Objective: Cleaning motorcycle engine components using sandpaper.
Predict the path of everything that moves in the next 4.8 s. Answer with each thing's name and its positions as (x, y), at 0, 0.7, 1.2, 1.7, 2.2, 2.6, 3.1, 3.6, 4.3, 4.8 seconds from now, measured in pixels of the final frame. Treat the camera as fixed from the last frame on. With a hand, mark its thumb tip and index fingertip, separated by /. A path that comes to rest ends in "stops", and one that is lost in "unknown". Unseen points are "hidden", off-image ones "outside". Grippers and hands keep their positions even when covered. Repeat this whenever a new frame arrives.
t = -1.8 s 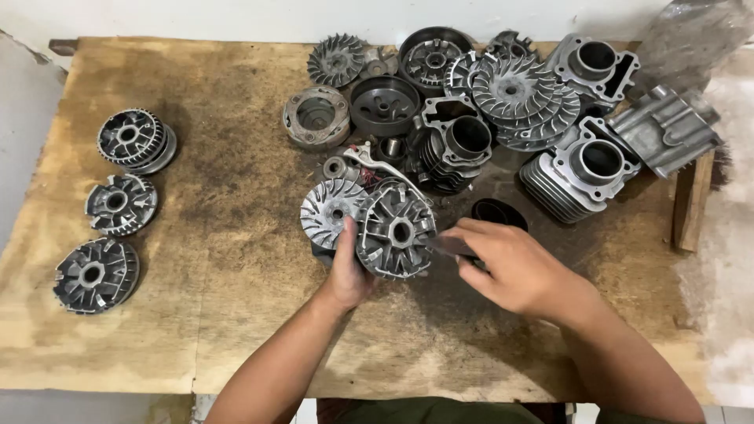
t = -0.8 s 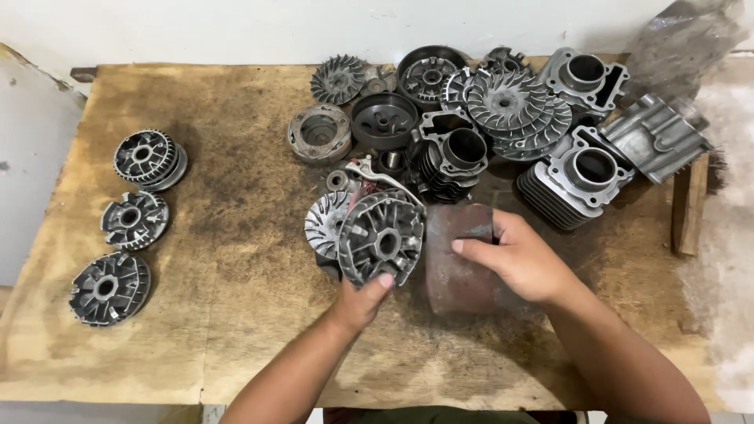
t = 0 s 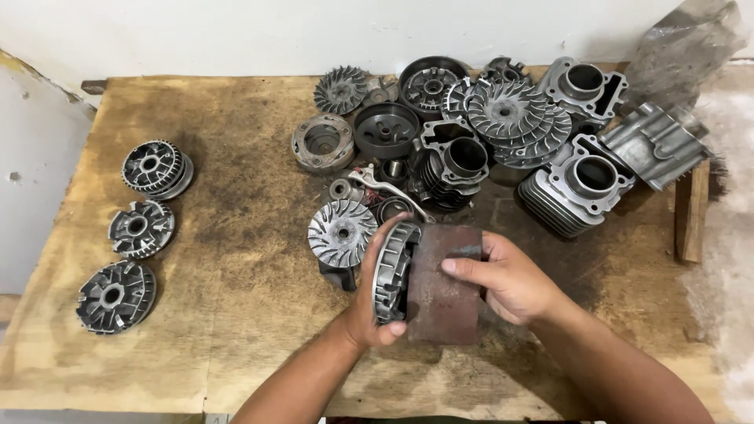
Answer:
ribbed metal variator pulley: (395, 272) (400, 278) (401, 276) (365, 237) (374, 238) (368, 245) (374, 251) (381, 243) (381, 237) (377, 238)
rolled brown sandpaper strip: (445, 285) (453, 272) (451, 272) (496, 228) (481, 208) (423, 233) (417, 230) (449, 201) (433, 276) (430, 276)
left hand: (410, 322)/(409, 216) (419, 339)/(398, 237) (420, 340)/(402, 240) (312, 247)/(342, 210) (311, 229)/(355, 207) (318, 222)/(371, 204) (336, 221)/(385, 218) (331, 222)/(376, 209) (347, 253)/(375, 219) (361, 251)/(379, 217)
right hand: (447, 269)/(439, 247) (454, 249)/(449, 229) (447, 252)/(442, 234) (486, 234)/(496, 210) (433, 267)/(401, 250) (406, 307)/(383, 295) (411, 308)/(385, 294) (430, 286)/(404, 264) (426, 283)/(406, 266) (427, 286)/(406, 277)

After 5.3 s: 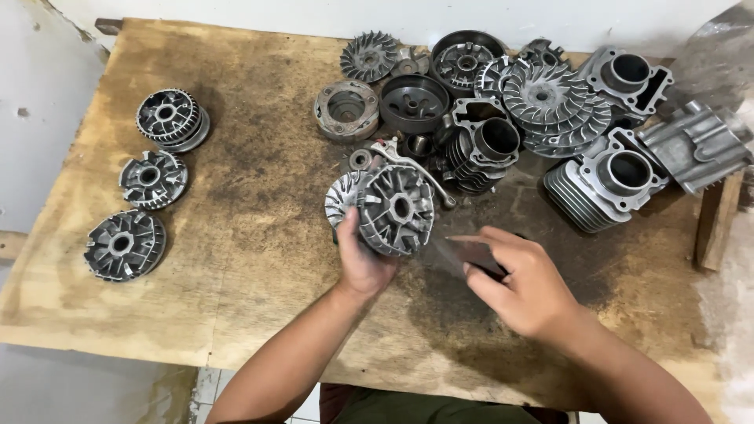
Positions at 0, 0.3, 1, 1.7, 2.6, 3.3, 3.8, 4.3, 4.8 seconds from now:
ribbed metal variator pulley: (397, 210) (411, 225) (413, 234) (411, 233) (415, 239) (415, 242) (412, 238) stops
rolled brown sandpaper strip: (471, 256) (503, 201) (461, 199) (463, 193) (475, 192) (474, 186) (474, 188) (489, 182) (504, 180)
left hand: (339, 193)/(381, 165) (369, 186)/(416, 189) (402, 191)/(430, 209) (391, 192)/(437, 212) (400, 202)/(443, 211) (396, 207)/(446, 214) (395, 212)/(434, 216) (392, 219)/(430, 221) (390, 220)/(429, 214)
right hand: (465, 269)/(454, 270) (471, 261)/(442, 250) (459, 289)/(425, 275) (448, 272)/(422, 267) (452, 269)/(429, 256) (461, 264)/(430, 253) (453, 265)/(431, 250) (458, 262)/(431, 241) (472, 250)/(438, 231)

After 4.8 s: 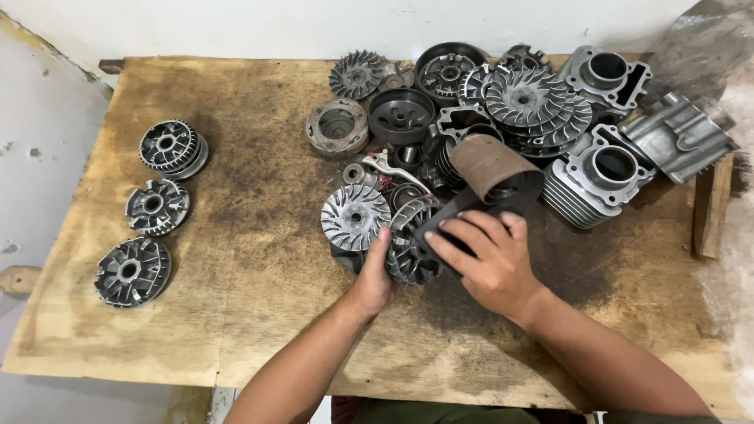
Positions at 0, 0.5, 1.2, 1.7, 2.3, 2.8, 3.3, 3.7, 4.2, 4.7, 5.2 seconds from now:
ribbed metal variator pulley: (411, 243) (406, 232) (405, 241) (402, 237) (403, 211) (420, 205) (400, 232) (366, 249) (310, 271) (234, 275) (173, 257)
rolled brown sandpaper strip: (491, 181) (506, 177) (494, 186) (503, 181) (525, 215) stops
left hand: (383, 230)/(421, 220) (362, 230)/(405, 210) (389, 244)/(424, 206) (366, 245)/(400, 186) (353, 220)/(368, 184) (358, 220)/(372, 198) (381, 318)/(327, 237) (343, 352)/(281, 274) (267, 368)/(202, 319) (175, 369)/(88, 346) (117, 341)/(27, 322)
right hand: (459, 252)/(427, 236) (473, 248)/(439, 225) (459, 268)/(425, 238) (471, 241)/(442, 220) (484, 256)/(467, 226) (445, 269)/(461, 205) (418, 296)/(426, 235) (377, 320)/(373, 251) (302, 343)/(285, 275) (212, 333)/(185, 277) (148, 306)/(122, 259)

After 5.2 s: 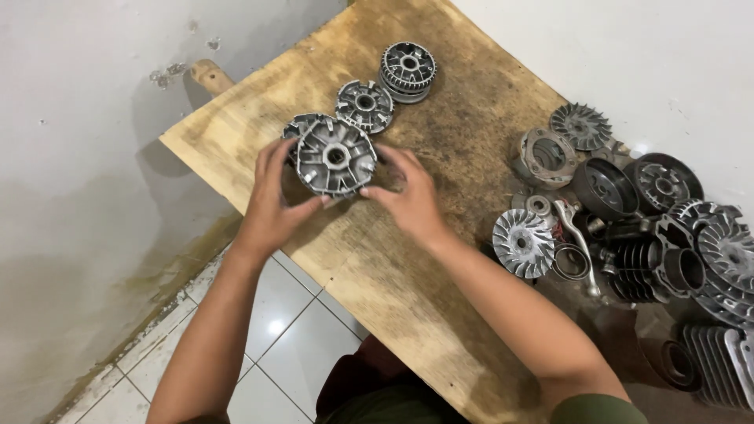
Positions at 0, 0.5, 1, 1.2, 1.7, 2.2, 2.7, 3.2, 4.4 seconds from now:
ribbed metal variator pulley: (336, 158) (325, 135) (327, 137) (326, 137) (328, 136) (353, 134) stops
left hand: (330, 202)/(298, 138) (323, 174)/(289, 120) (322, 173)/(293, 122) (322, 171)/(294, 121) (324, 172)/(295, 123) (317, 161)/(278, 103) (341, 170)/(301, 113) (455, 223)/(425, 149) (640, 363)/(688, 311)
right hand: (358, 192)/(374, 144) (349, 166)/(362, 128) (347, 168)/(364, 130) (348, 170)/(364, 131) (351, 167)/(366, 130) (355, 167)/(382, 119) (422, 215)/(450, 160) (569, 302)/(611, 250) (665, 387)/(665, 362)

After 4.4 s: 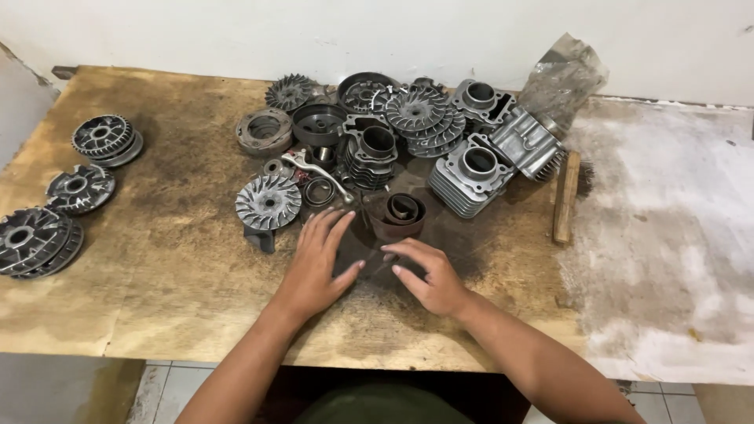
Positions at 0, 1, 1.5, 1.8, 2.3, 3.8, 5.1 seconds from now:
rolled brown sandpaper strip: (397, 217) (397, 217) (397, 217) (397, 217) (397, 217) (365, 222) (490, 134)
finned metal fan disc: (416, 110) (416, 110) (416, 110) (416, 110) (416, 121) (325, 164) (376, 194)
left hand: (363, 266)/(353, 210) (359, 270)/(360, 241) (353, 256)/(345, 218) (380, 175)/(369, 112) (406, 150)/(402, 92) (269, 156)/(317, 122) (340, 196)/(377, 178)
right hand: (394, 268)/(384, 251) (423, 280)/(413, 264) (445, 250)/(459, 216) (445, 184)/(463, 130) (421, 148)/(438, 100) (358, 241)/(368, 207) (437, 179)/(399, 178)

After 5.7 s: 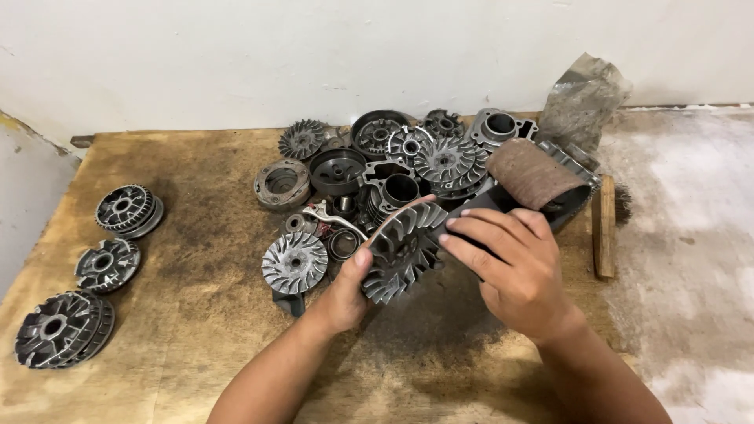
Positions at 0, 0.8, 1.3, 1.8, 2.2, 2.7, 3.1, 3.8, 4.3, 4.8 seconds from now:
rolled brown sandpaper strip: (533, 184) (542, 175) (523, 187) (511, 187) (541, 177) (519, 181) (539, 170) (507, 180) (531, 169) (518, 169)
left hand: (367, 253)/(407, 220) (375, 233)/(417, 220) (398, 244)/(421, 217) (384, 243)/(413, 226) (368, 224)/(405, 216) (380, 227)/(407, 219) (361, 208)/(413, 213) (377, 209)/(416, 223) (363, 197)/(422, 217) (364, 201)/(418, 216)
right hand: (482, 244)/(439, 239) (488, 233)/(452, 240) (474, 239)/(451, 237) (469, 243)/(447, 238) (482, 234)/(461, 235) (472, 242)/(445, 236) (479, 229)/(456, 227) (462, 239)/(439, 239) (490, 224)/(455, 221) (480, 223)/(447, 223)

